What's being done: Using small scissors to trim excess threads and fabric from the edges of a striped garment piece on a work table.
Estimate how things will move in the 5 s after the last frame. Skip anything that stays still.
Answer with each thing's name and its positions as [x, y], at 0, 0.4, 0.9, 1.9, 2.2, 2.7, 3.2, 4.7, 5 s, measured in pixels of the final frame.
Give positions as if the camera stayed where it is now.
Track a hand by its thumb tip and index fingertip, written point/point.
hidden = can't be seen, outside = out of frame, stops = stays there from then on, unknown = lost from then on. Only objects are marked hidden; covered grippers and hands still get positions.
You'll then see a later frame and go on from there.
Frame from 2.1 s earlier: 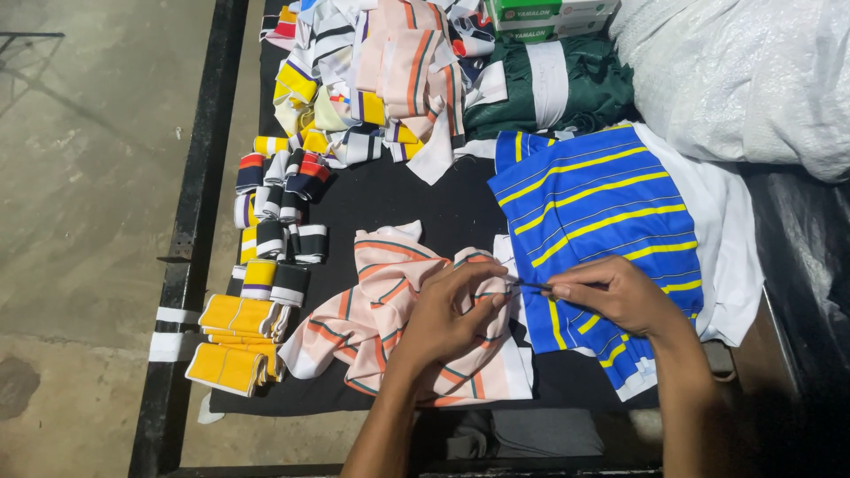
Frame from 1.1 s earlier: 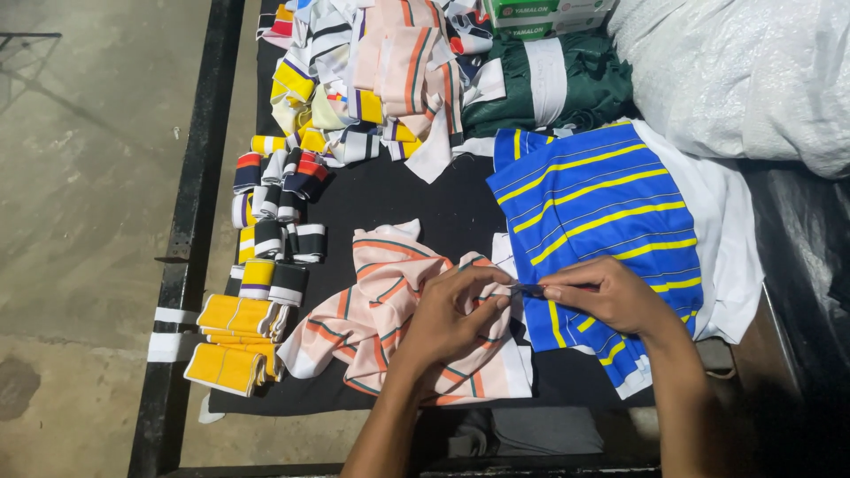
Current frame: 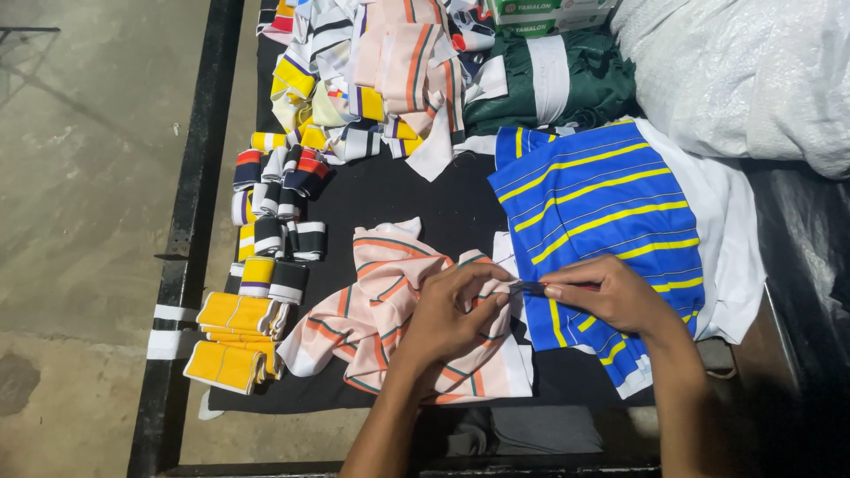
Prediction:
small dark thread scissors: [535, 287] [535, 289] [537, 283] [563, 304] [569, 292] [566, 277] [557, 277] [537, 282] [537, 280]
left hand: [508, 301]/[509, 277] [508, 300]/[511, 277] [500, 293]/[504, 269] [509, 315]/[509, 275] [490, 300]/[485, 281] [527, 334]/[523, 321] [512, 303]/[517, 283] [514, 294]/[517, 264] [509, 290]/[509, 259]
right hand: [553, 290]/[536, 282] [552, 288]/[534, 283] [557, 284]/[538, 277] [580, 304]/[548, 301] [590, 295]/[559, 284] [583, 283]/[558, 267] [573, 282]/[547, 268] [551, 283]/[529, 277] [554, 282]/[534, 275]

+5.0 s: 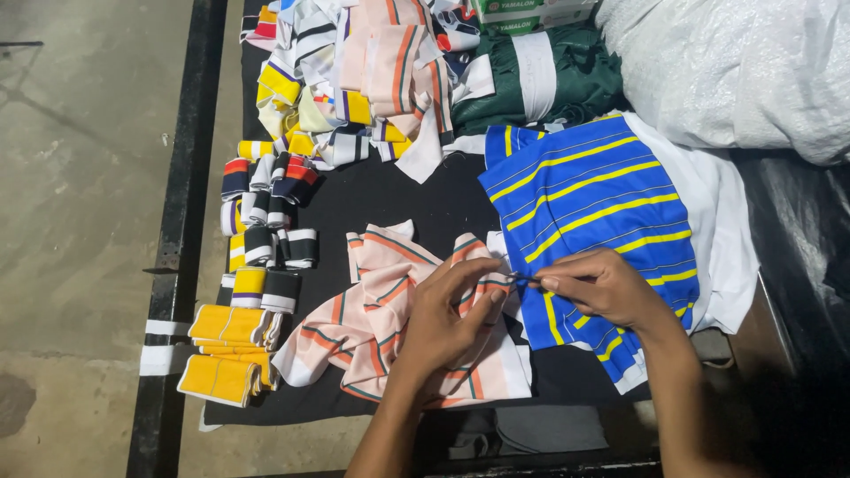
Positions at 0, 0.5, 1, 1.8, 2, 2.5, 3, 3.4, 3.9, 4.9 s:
left hand: [501, 292]/[500, 260] [499, 286]/[501, 265] [504, 290]/[505, 267] [505, 294]/[506, 270] [502, 291]/[503, 269] [510, 293]/[504, 273] [510, 298]/[507, 277] [509, 299]/[507, 275] [494, 287]/[500, 265] [504, 296]/[505, 273]

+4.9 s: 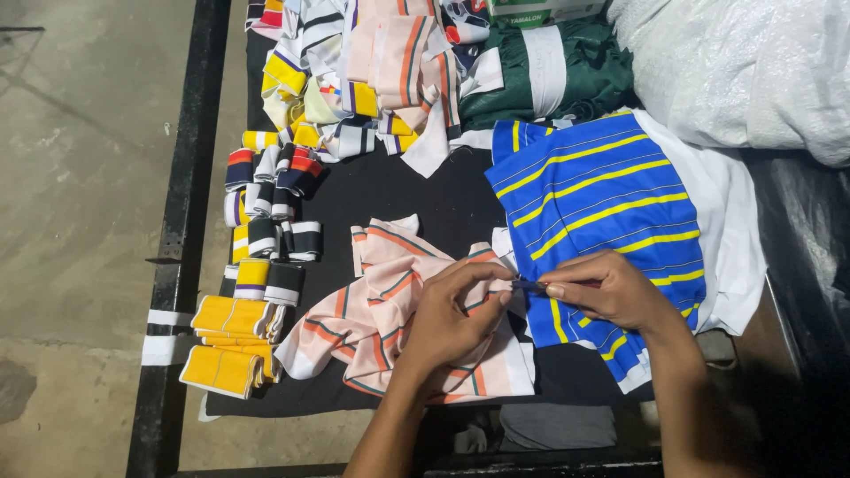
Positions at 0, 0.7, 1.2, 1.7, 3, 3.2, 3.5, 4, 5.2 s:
small dark thread scissors: [535, 285] [535, 287] [540, 281] [535, 301] [565, 296] [560, 289] [563, 279] [555, 268] [534, 289]
left hand: [511, 294]/[513, 270] [509, 296]/[514, 272] [501, 292]/[510, 269] [498, 318]/[524, 329] [488, 312]/[476, 305] [489, 301]/[486, 254] [507, 325]/[530, 311] [512, 307]/[517, 296] [506, 298]/[508, 275]
right hand: [550, 289]/[531, 279] [549, 288]/[529, 280] [561, 286]/[542, 275] [551, 300]/[522, 295] [585, 300]/[555, 293] [578, 292]/[551, 285] [579, 284]/[553, 272] [572, 273]/[549, 260] [552, 292]/[532, 282]

